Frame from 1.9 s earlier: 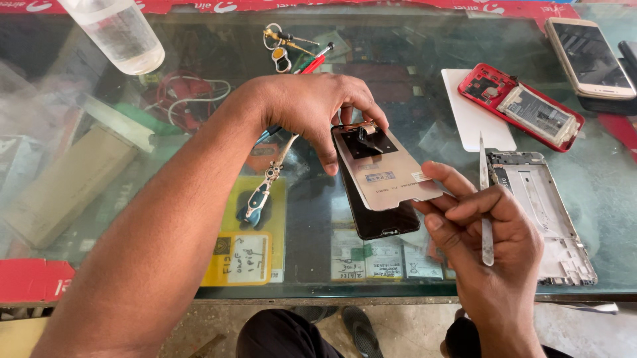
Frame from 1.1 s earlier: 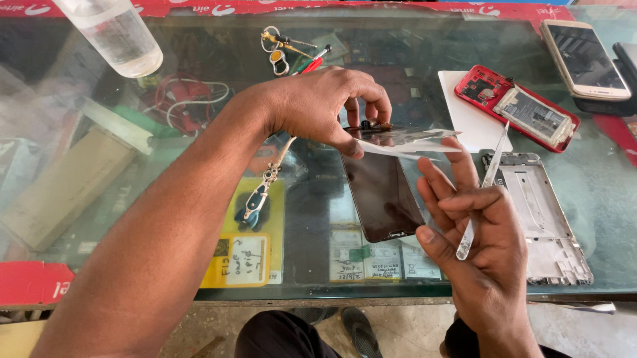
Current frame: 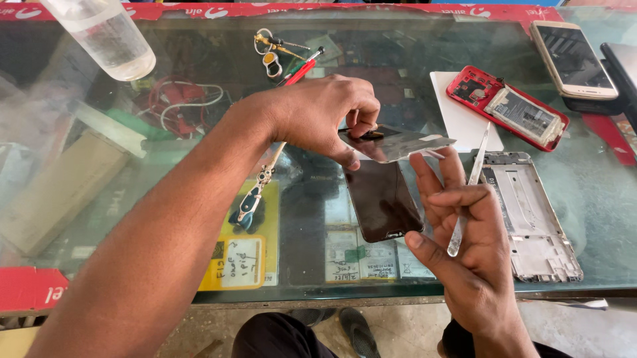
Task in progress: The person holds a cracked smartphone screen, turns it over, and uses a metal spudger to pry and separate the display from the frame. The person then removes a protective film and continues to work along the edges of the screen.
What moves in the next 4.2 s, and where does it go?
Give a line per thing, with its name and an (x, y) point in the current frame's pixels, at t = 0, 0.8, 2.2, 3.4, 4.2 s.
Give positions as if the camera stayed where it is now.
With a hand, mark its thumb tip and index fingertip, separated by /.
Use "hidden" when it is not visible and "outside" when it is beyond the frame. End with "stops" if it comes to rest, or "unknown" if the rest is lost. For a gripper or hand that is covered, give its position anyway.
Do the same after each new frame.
cracked black phone screen: (381, 191) (381, 191) (381, 191) (369, 185) (370, 186)
white and silver backlight sheet: (396, 145) (395, 134) (348, 90) (350, 79) (350, 79)
metal tweezers: (471, 189) (482, 185) (421, 223) (443, 208) (410, 170)
left hand: (347, 166)/(348, 133) (361, 134)/(360, 126) (335, 88)/(326, 59) (357, 144)/(367, 119) (358, 147)/(367, 123)
right hand: (413, 238)/(433, 202) (409, 233)/(443, 200) (384, 241)/(397, 251) (444, 201)/(440, 184) (400, 169)/(403, 165)

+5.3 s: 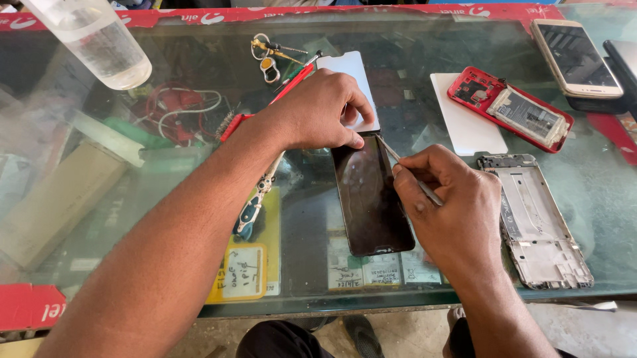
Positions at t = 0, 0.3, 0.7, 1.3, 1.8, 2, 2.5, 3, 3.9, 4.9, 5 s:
metal tweezers: (410, 172) (408, 172) (409, 172) (414, 166) (427, 165) (465, 168) (535, 277) (517, 255) (445, 237) (438, 101) (431, 105)
left hand: (359, 151)/(369, 125) (359, 152)/(368, 124) (359, 151)/(368, 125) (359, 150)/(369, 124) (357, 149)/(367, 123) (358, 146)/(369, 121) (378, 208)/(410, 179) (375, 207)/(362, 177) (354, 205)/(335, 181) (352, 210)/(336, 168) (349, 210)/(332, 169)
right hand: (401, 171)/(404, 167) (403, 174)/(404, 170) (402, 172)/(405, 169) (408, 169)/(408, 153) (425, 162)/(418, 153) (473, 176)/(458, 152) (517, 261)/(507, 229) (464, 230)/(457, 221) (415, 216)/(417, 214) (406, 118)/(402, 121) (401, 120)/(396, 126)

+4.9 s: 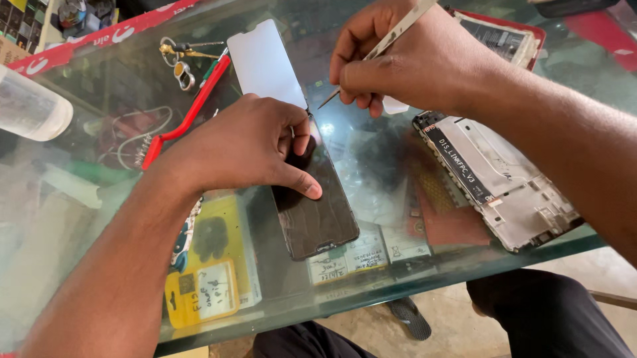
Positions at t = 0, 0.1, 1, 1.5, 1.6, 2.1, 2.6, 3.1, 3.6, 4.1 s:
cracked black phone screen: (310, 191) (309, 194) (300, 199) (308, 197) (307, 195) (306, 195) (307, 195) (307, 195) (314, 190) (320, 183)
metal tweezers: (378, 51) (370, 57) (367, 71) (372, 72) (372, 71) (373, 72) (373, 71) (370, 78) (381, 69) (394, 65)
left hand: (313, 198)/(289, 156) (310, 198)/(285, 158) (310, 207)/(284, 171) (309, 206)/(290, 163) (309, 205)/(286, 165) (307, 205)/(282, 166) (307, 203)/(282, 166) (308, 204)/(286, 167) (315, 199)/(294, 158) (320, 192)/(300, 149)
right hand: (347, 81)/(345, 85) (339, 85)/(338, 93) (325, 99)/(334, 109) (338, 90)/(334, 105) (337, 89)/(334, 108) (335, 95)/(337, 116) (334, 93)/(335, 113) (329, 103)/(336, 126) (340, 99)/(332, 103) (352, 93)/(349, 92)

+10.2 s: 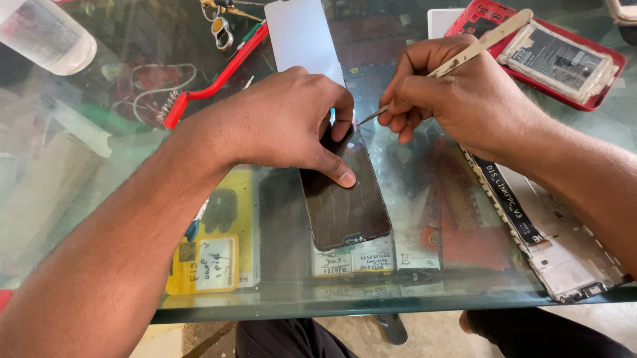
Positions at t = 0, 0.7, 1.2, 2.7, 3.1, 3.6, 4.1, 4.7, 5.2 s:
right hand: (396, 88)/(392, 105) (394, 95)/(390, 114) (394, 93)/(390, 112) (393, 108)/(399, 127) (399, 111)/(398, 129) (394, 109)/(399, 130) (393, 100)/(391, 118) (390, 112)/(393, 129) (395, 104)/(392, 122)

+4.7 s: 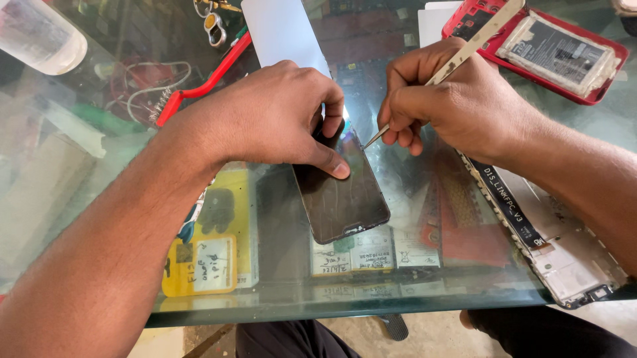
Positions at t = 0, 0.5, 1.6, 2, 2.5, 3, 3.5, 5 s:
right hand: (389, 108)/(392, 125) (394, 100)/(390, 118) (391, 93)/(389, 109) (389, 95)/(389, 109) (392, 97)/(389, 113) (390, 98)/(389, 117) (392, 93)/(389, 108) (389, 94)/(387, 108)

